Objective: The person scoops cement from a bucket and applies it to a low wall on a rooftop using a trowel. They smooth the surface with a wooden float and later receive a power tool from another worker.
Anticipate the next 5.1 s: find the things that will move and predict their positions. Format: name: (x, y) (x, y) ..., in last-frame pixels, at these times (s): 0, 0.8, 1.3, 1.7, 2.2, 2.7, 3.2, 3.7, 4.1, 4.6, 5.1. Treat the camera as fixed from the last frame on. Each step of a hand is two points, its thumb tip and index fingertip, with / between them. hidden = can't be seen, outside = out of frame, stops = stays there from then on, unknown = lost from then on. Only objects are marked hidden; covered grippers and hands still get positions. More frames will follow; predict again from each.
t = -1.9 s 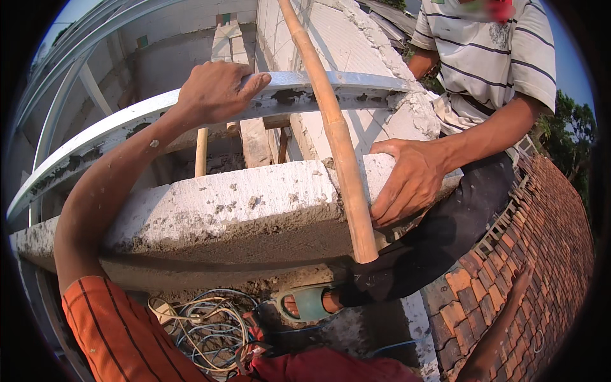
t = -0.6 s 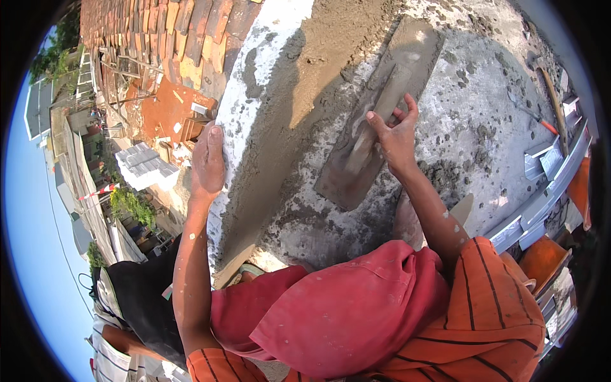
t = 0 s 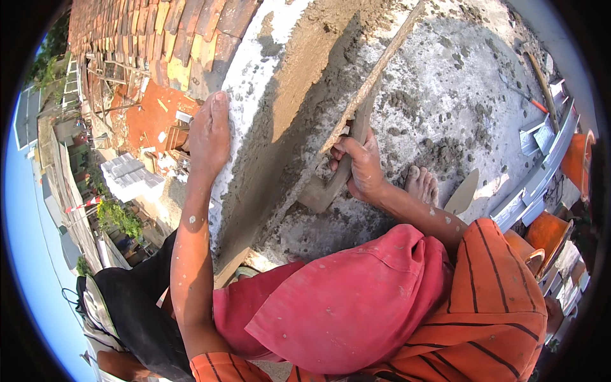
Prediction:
long wooden float: (353, 122) (294, 123) (308, 118) (268, 188) (320, 81) (332, 61) (339, 63) (290, 149) (387, 40) (306, 142) (346, 48)
left hand: (219, 95)/(224, 99) (211, 97)/(220, 111) (215, 96)/(219, 115) (217, 99)/(221, 117) (220, 96)/(224, 112) (212, 102)/(216, 107) (215, 98)/(224, 111) (207, 106)/(218, 120) (215, 102)/(221, 115) stops
right hand: (336, 141)/(346, 120) (285, 134)/(292, 122) (298, 124)/(300, 117) (258, 210)/(264, 179) (310, 83)/(310, 83) (326, 55)/(323, 63) (333, 47)/(337, 59) (281, 155)/(281, 150) (406, 14)/(400, 29) (297, 153)/(297, 151) (342, 38)/(345, 50)

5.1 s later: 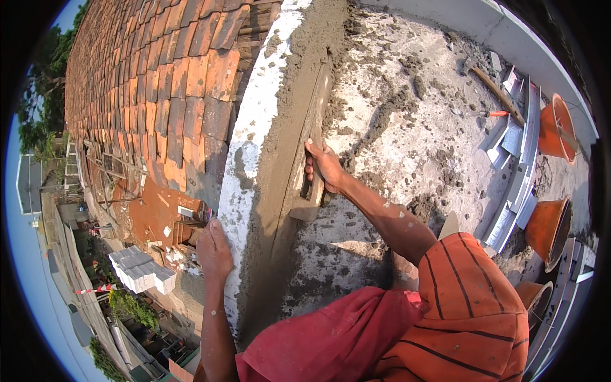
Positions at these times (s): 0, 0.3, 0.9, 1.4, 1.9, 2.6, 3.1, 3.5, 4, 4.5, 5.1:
long wooden float: (311, 148) (286, 199) (290, 183) (316, 114) (310, 132) (306, 117) (301, 120) (337, 36) (315, 87) (307, 145) (318, 81)
left hand: (213, 221)/(220, 226) (222, 178)/(226, 182) (223, 173)/(228, 184) (221, 176)/(222, 178) (232, 129)/(231, 127) (238, 128)/(235, 129) (239, 127)/(238, 128) (245, 123)/(242, 123) (238, 129)/(236, 129) (239, 127)/(234, 122) (238, 129)/(235, 128)
right hand: (306, 141)/(311, 149) (278, 217)/(282, 211) (287, 191)/(289, 183) (316, 100)/(317, 115) (310, 130)/(318, 126) (300, 124)/(316, 116) (300, 121)/(313, 112) (340, 18)/(344, 23) (317, 72)/(325, 75) (305, 149)/(317, 140) (323, 62)/(328, 63)

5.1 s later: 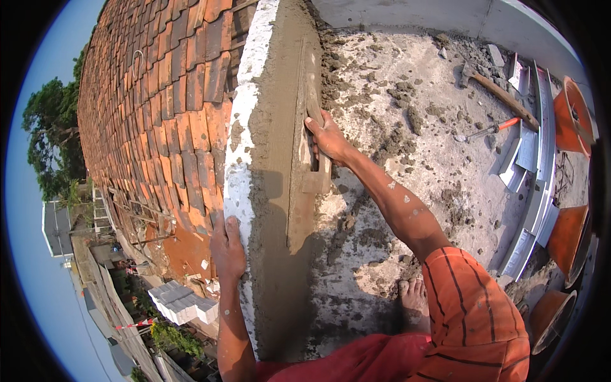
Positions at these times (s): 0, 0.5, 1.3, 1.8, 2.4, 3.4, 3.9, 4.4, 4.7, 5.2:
long wooden float: (307, 134) (298, 90) (310, 92) (317, 96) (312, 113) (315, 99) (303, 106) (305, 222) (315, 114) (295, 132)
right hand: (307, 114)/(316, 108) (296, 65)/(303, 62) (310, 66)/(318, 64) (317, 75)/(321, 75) (314, 88)/(317, 87) (317, 75)/(320, 80) (301, 86)/(309, 86) (303, 226)/(313, 214) (316, 88)/(321, 92) (293, 99)/(304, 93)

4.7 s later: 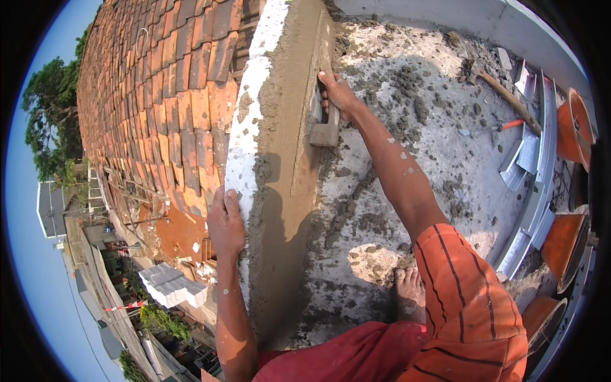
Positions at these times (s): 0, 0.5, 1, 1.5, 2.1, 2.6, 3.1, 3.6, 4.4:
long wooden float: (318, 97) (298, 113) (296, 251) (386, 202) (392, 157) (474, 165) (500, 169) stops
pointed metal trowel: (456, 265) (456, 265) (456, 265) (456, 265) (456, 265) (456, 265) (457, 270) (461, 87) (432, 203)
left hand: (229, 192)/(231, 188) (229, 192)/(227, 185) (226, 190)/(228, 187) (228, 192)/(227, 186) (236, 191)/(242, 192) (235, 183)/(240, 180) (227, 188)/(220, 181) (229, 192)/(229, 189) (227, 199)/(228, 190)
right hand: (320, 73)/(324, 78) (298, 81)/(307, 77) (289, 270)/(302, 249) (406, 174)/(403, 170) (425, 100)/(414, 100) (483, 94)/(479, 88) (455, 302)/(471, 293) (478, 135)/(481, 120) (460, 246)/(459, 231)

